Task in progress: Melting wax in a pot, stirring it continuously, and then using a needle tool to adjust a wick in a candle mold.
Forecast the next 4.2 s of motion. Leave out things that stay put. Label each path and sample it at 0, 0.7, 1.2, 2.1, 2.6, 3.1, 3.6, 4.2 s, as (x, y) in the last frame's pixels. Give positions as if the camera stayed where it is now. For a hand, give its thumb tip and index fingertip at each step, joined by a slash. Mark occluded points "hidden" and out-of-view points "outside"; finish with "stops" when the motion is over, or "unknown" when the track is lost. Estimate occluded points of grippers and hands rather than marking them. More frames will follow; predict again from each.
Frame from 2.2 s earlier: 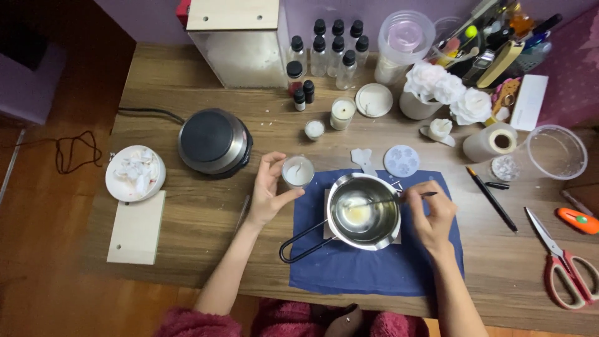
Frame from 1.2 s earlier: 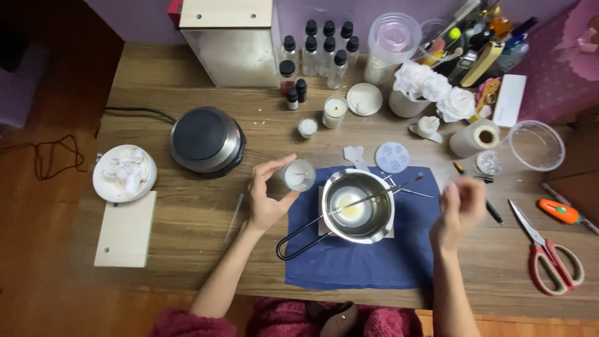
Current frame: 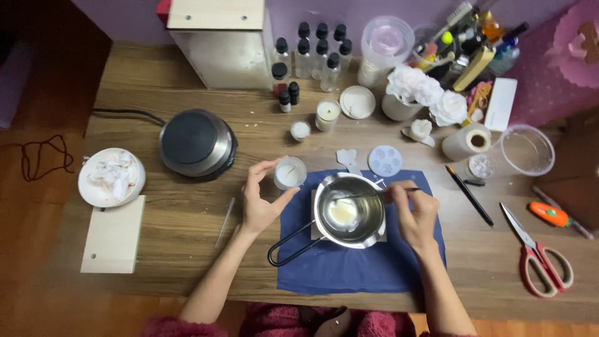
thin metal stirring spoon: (374, 195) (378, 202) (377, 199) (387, 205) (381, 206) (381, 204) (385, 203) (382, 207)
right hand: (395, 182)/(386, 197) (393, 192)/(381, 203) (401, 192)/(386, 201) (411, 192)/(393, 201) (402, 190)/(389, 203) (402, 194)/(390, 208) (400, 194)/(386, 203) (405, 194)/(390, 205)

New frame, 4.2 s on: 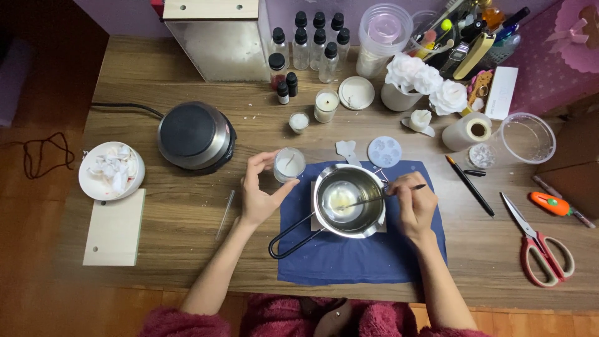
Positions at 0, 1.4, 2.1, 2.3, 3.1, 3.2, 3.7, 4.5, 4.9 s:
thin metal stirring spoon: (381, 198) (389, 194) (386, 192) (380, 193) (385, 201) (392, 198) (387, 202) (384, 198) (396, 210)
right hand: (404, 183)/(389, 195) (415, 184)/(398, 192) (410, 183)/(395, 194) (400, 184)/(388, 194) (409, 187)/(393, 196) (417, 189)/(399, 194) (407, 191)/(394, 200) (403, 201)/(391, 205) (413, 201)/(398, 210)

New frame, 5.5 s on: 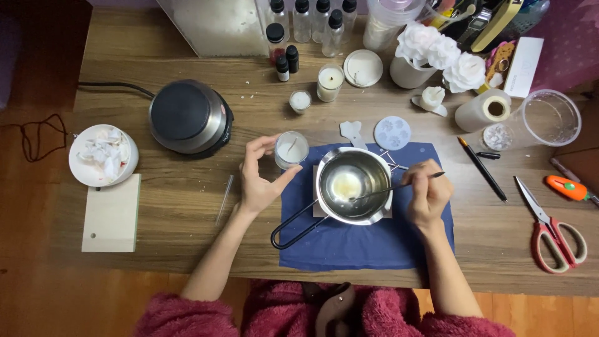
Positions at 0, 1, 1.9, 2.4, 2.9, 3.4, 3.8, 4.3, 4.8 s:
small clear glass candle jar with white wax and long wick: (291, 149) (291, 149) (290, 148) (291, 149) (291, 150) (290, 155) (266, 147) (246, 144) (245, 142)
thin metal stirring spoon: (396, 187) (392, 189) (382, 179) (398, 185) stops
left hand: (298, 166)/(271, 140) (300, 166)/(271, 139) (300, 165)/(272, 138) (300, 165)/(274, 139) (299, 167)/(274, 140) (297, 172)/(278, 139) (271, 153)/(245, 123) (218, 138)/(241, 112) (215, 135)/(244, 112)
right hand: (421, 174)/(404, 184) (415, 184)/(396, 189) (408, 176)/(392, 179) (427, 176)/(407, 183) (421, 178)/(402, 183) stops

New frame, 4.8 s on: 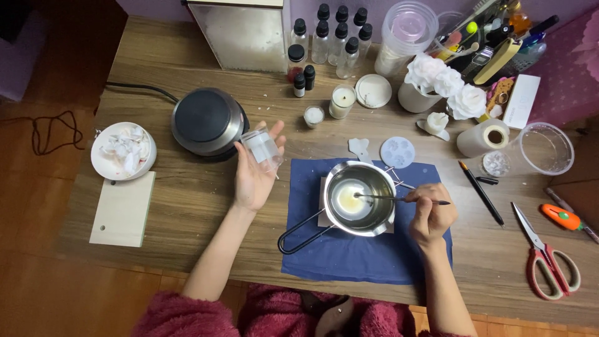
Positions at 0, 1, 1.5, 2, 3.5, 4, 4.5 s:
small clear glass candle jar with white wax and long wick: (260, 149) (262, 152) (260, 153) (257, 151) (260, 149) (343, 326) hidden
left hand: (234, 140)/(262, 121) (237, 141)/(269, 132) (235, 141)/(268, 131) (232, 139)/(264, 129) (231, 139)/(267, 124) (222, 197)/(265, 170) (235, 186)/(278, 174)
right hand: (427, 195)/(408, 200) (416, 195)/(401, 200) (401, 188)/(401, 193) (407, 186)/(404, 189) (414, 196)/(401, 204) stops

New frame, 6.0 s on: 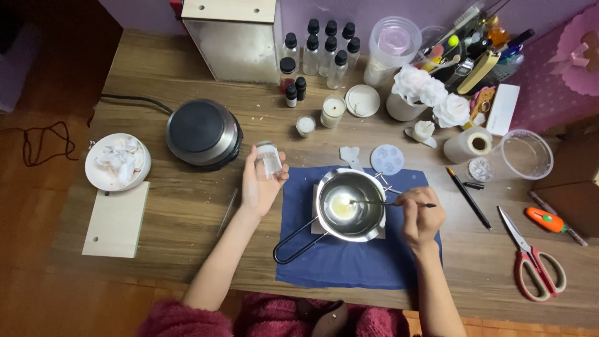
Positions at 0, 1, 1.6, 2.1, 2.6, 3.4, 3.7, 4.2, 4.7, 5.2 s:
thin metal stirring spoon: (391, 203) (394, 209) (392, 206) (388, 208) (379, 214) (375, 197) (375, 198) (382, 194) (392, 197) (380, 202)
right hand: (410, 199)/(398, 204) (411, 201)/(399, 210) (408, 198)/(399, 211) (404, 199)/(395, 212) (393, 208)/(383, 215) (381, 192)/(384, 189) (379, 193)/(383, 196) (388, 189)/(389, 190) (398, 190)/(398, 188) (389, 203)/(384, 199)

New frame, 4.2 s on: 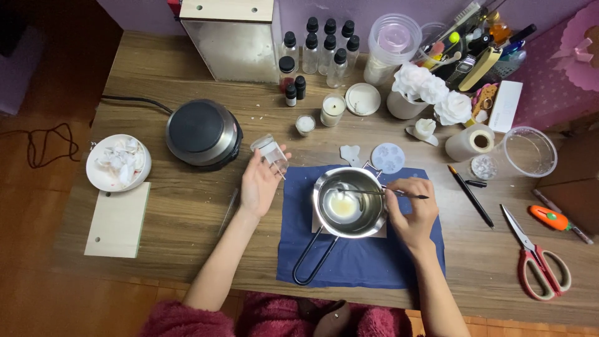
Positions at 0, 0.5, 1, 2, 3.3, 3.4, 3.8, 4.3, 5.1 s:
thin metal stirring spoon: (382, 193) (391, 196) (379, 202) (376, 203) (395, 207) (392, 203) (387, 208) (380, 211) (390, 201)
left hand: (255, 149)/(272, 143) (259, 150)/(269, 148) (261, 149)/(264, 155) (262, 149)/(264, 159) (261, 149)/(266, 155) (260, 149)/(266, 154) (261, 148)/(266, 153) (261, 149)/(271, 151) (261, 150)/(273, 148)
right hand: (387, 188)/(389, 190) (398, 189)/(397, 187) (388, 203)/(383, 199) (391, 200)/(380, 204) (409, 198)/(398, 206) (407, 196)/(396, 204) (402, 199)/(393, 207) (394, 202)/(386, 212) (408, 186)/(398, 195)

